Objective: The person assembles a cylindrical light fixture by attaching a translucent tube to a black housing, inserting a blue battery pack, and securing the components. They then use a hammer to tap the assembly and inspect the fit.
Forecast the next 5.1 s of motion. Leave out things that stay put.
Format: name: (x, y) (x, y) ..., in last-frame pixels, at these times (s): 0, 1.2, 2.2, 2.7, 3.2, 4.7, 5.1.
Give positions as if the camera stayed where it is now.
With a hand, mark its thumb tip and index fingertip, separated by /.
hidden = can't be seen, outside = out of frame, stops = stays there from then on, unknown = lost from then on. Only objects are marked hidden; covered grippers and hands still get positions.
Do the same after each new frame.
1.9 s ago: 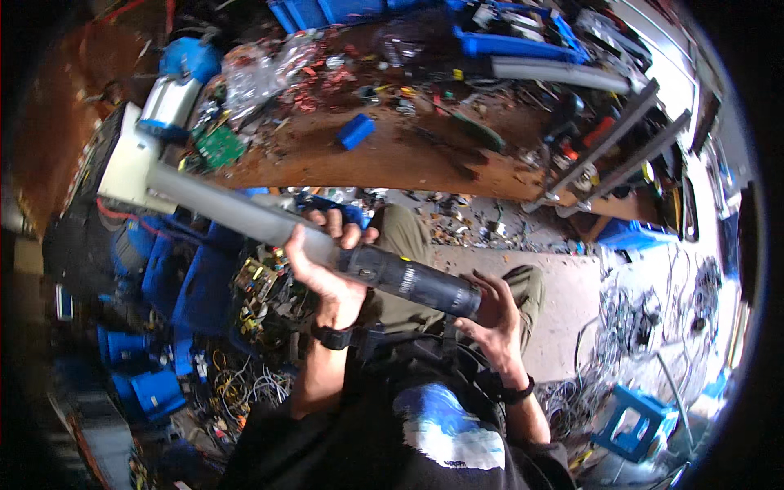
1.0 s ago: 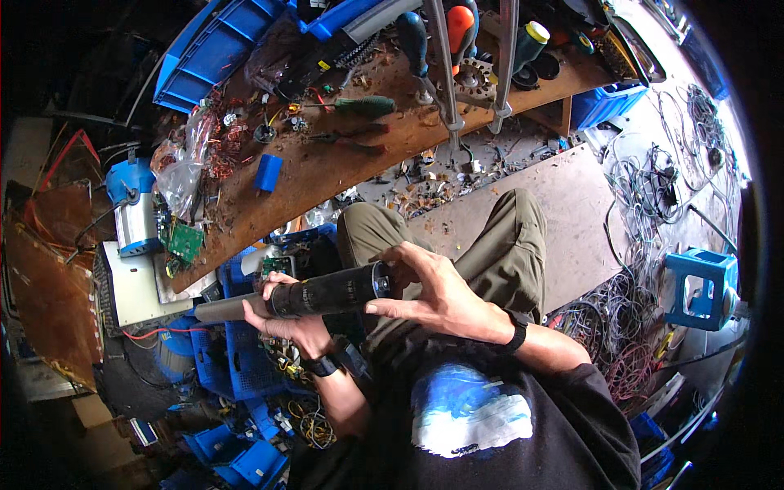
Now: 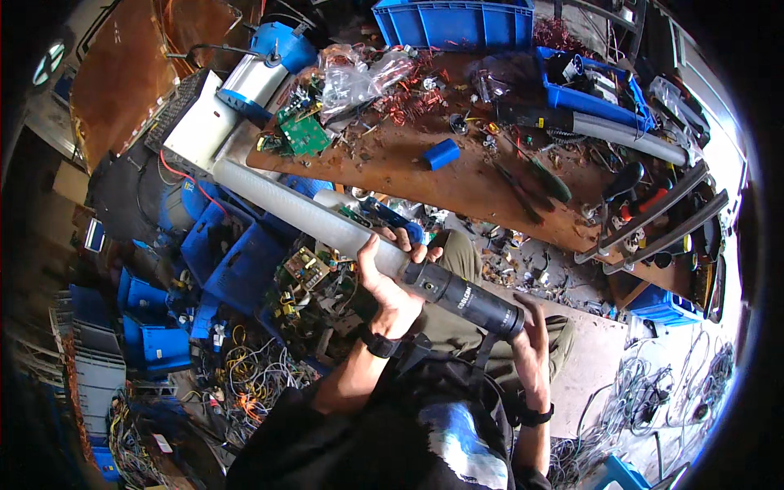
light wand with translucent tube and black housing: (404, 268) (389, 262) (348, 251) (337, 258) (332, 273) (391, 252) (384, 248)
round black end cap: (517, 323) (502, 325) (511, 332) (526, 304) (550, 175) (556, 160) (556, 160)
blue battery pack: hidden hidden (429, 310) (408, 312) (415, 319) (492, 337) (514, 327)
left hand: (367, 237)/(389, 240) (355, 230)/(377, 233) (332, 226)/(352, 232) (323, 239)/(336, 245) (313, 254)/(332, 254) (361, 207)/(380, 208) (355, 200)/(372, 208)
right hand: (511, 330)/(519, 299) (492, 346)/(509, 307) (516, 328)/(512, 308) (529, 311)/(531, 281) (556, 184)/(569, 173) (481, 349)/(508, 323) (505, 346)/(519, 310)

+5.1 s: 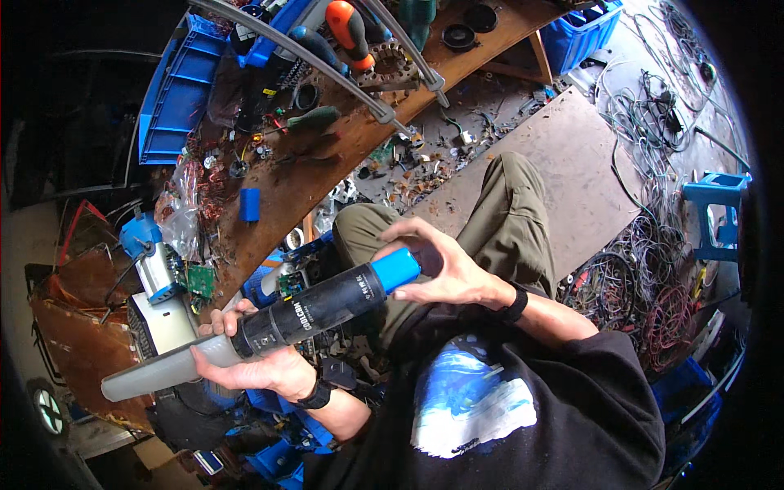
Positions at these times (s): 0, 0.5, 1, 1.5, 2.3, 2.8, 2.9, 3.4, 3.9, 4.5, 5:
light wand with translucent tube and black housing: (238, 341) (230, 347) (235, 341) (240, 334) (206, 362) (243, 363) (247, 365) (260, 367) (266, 369) (258, 350) (268, 339)
blue battery pack: (394, 269) (423, 270) (424, 277) (398, 327) (456, 247) (383, 237) (355, 228) (277, 223) (272, 181) stops
left hand: (188, 349)/(208, 332) (189, 345)/(210, 330) (197, 336)/(216, 325) (204, 320)/(224, 327) (182, 361)/(193, 361) (223, 361)/(233, 363) (228, 362)/(237, 365) (241, 365)/(248, 366) (248, 368)/(253, 365) (239, 351)/(245, 349) (249, 335)/(255, 334)
right hand: (400, 294)/(387, 249) (438, 270)/(414, 256) (449, 266)/(418, 261) (407, 346)/(399, 319) (451, 272)/(447, 247) (391, 259)/(383, 218) (367, 246)/(358, 197) (298, 240)/(290, 210) (294, 196)/(281, 164) (314, 315)/(294, 288) (333, 383)/(290, 333)

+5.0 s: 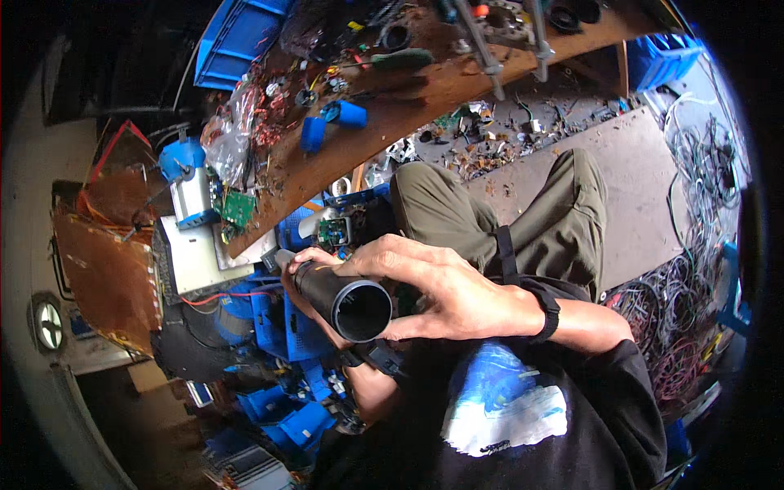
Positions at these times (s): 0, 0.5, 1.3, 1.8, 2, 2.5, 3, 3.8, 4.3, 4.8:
light wand with translucent tube and black housing: (306, 277) (346, 298) (353, 400) (351, 445) (348, 445) (327, 435) (352, 411) (341, 404) (300, 405) (286, 403)
left hand: (281, 270)/(288, 270) (306, 275)/(309, 275) (307, 354)/(311, 350) (311, 407)/(314, 407) (310, 409)/(316, 406) (293, 418)/(309, 414) (313, 433)/(312, 425) (315, 431)/(305, 421) (269, 417)/(263, 409) (252, 417)/(251, 410)
right hand: (376, 338)/(344, 271) (438, 372)/(413, 311) (446, 465)/(411, 454) (434, 478)/(401, 484) (430, 477)/(394, 484) (437, 435)/(404, 409) (439, 383)/(416, 360) (421, 365)/(401, 347) (382, 387)/(379, 374) (350, 385)/(328, 364)

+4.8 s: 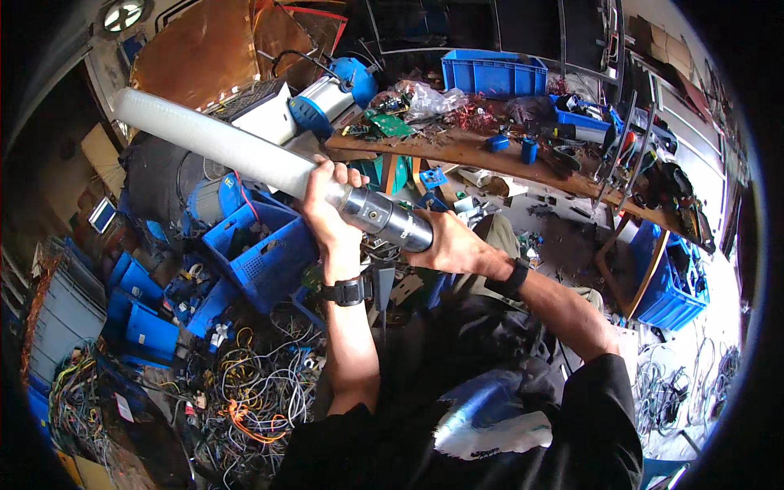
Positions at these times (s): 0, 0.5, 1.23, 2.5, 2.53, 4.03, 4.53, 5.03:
light wand with translucent tube and black housing: (345, 202) (365, 217) (368, 206) (365, 223) (367, 224) (495, 196) (506, 186) (507, 191)
left hand: (322, 162)/(324, 160) (351, 175)/(354, 166) (349, 170)/(343, 164) (340, 182)/(346, 173) (342, 182)/(349, 172) (495, 159)/(497, 157) (508, 157)/(507, 159) (506, 167)/(504, 170)
right hand: (408, 256)/(407, 226) (422, 288)/(418, 273) (424, 248)/(431, 211) (422, 291)/(419, 272) (424, 291)/(420, 271) (507, 260)/(508, 255) (522, 240)/(523, 242) (536, 238)/(539, 228)

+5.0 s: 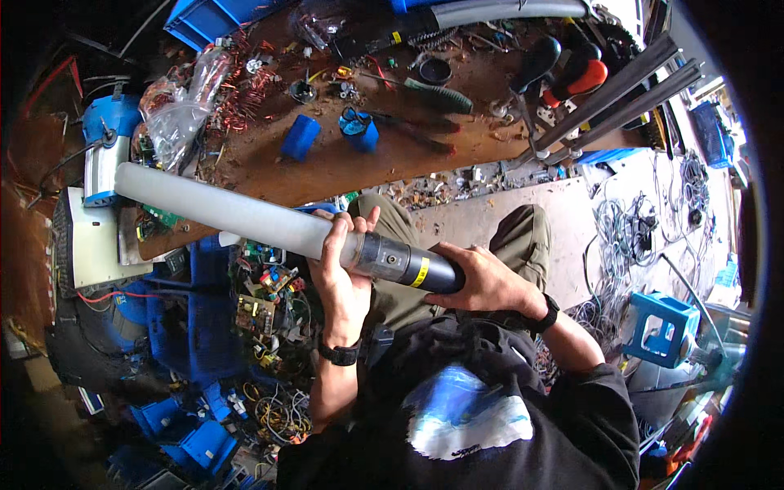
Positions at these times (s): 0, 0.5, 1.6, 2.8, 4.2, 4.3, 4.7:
light wand with translucent tube and black housing: (360, 252) (395, 291) (467, 246) (341, 316) (353, 321) (350, 328) (344, 313)
left hand: (338, 223)/(335, 218) (269, 290)/(280, 264) (422, 313)/(410, 278) (401, 305)/(381, 271) (399, 304)/(379, 274) (399, 310)/(379, 277) (385, 317)/(372, 288)
right hand: (433, 302)/(432, 258) (474, 315)/(452, 300) (589, 218)/(580, 212) (371, 317)/(384, 258) (428, 276)/(432, 216) (417, 299)/(421, 228) (395, 190)/(386, 169)

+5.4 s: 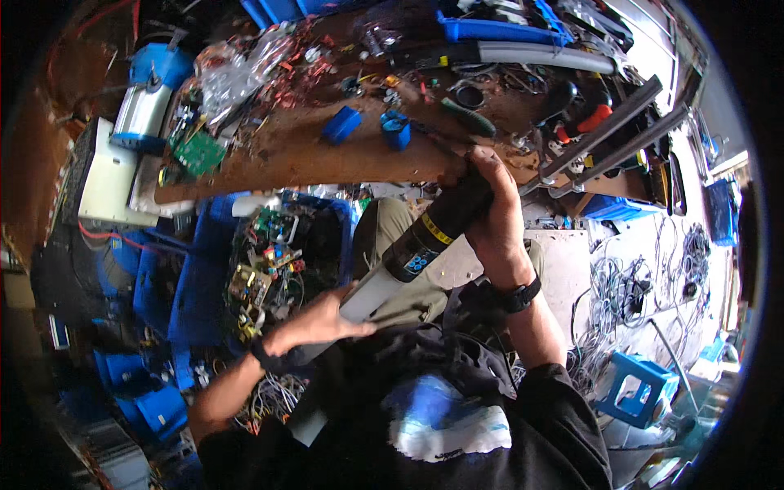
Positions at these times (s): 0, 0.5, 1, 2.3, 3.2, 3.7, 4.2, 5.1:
light wand with translucent tube and black housing: (391, 271) (420, 286) (432, 282) (466, 282) (455, 284) (401, 270) (374, 268) (356, 275)
left hand: (373, 328)/(366, 290) (351, 348)/(349, 318) (348, 344)/(347, 315) (328, 314)/(326, 293) (349, 317)/(342, 293) (420, 275)/(409, 250) (414, 274)/(403, 238) (405, 291)/(398, 240)
right hand: (480, 153)/(466, 157) (535, 197)/(515, 197) (531, 209)/(519, 216) (567, 251)/(554, 244) (569, 236)/(565, 237) (467, 238)/(488, 229) (426, 240)/(468, 211) (408, 318)/(447, 233)

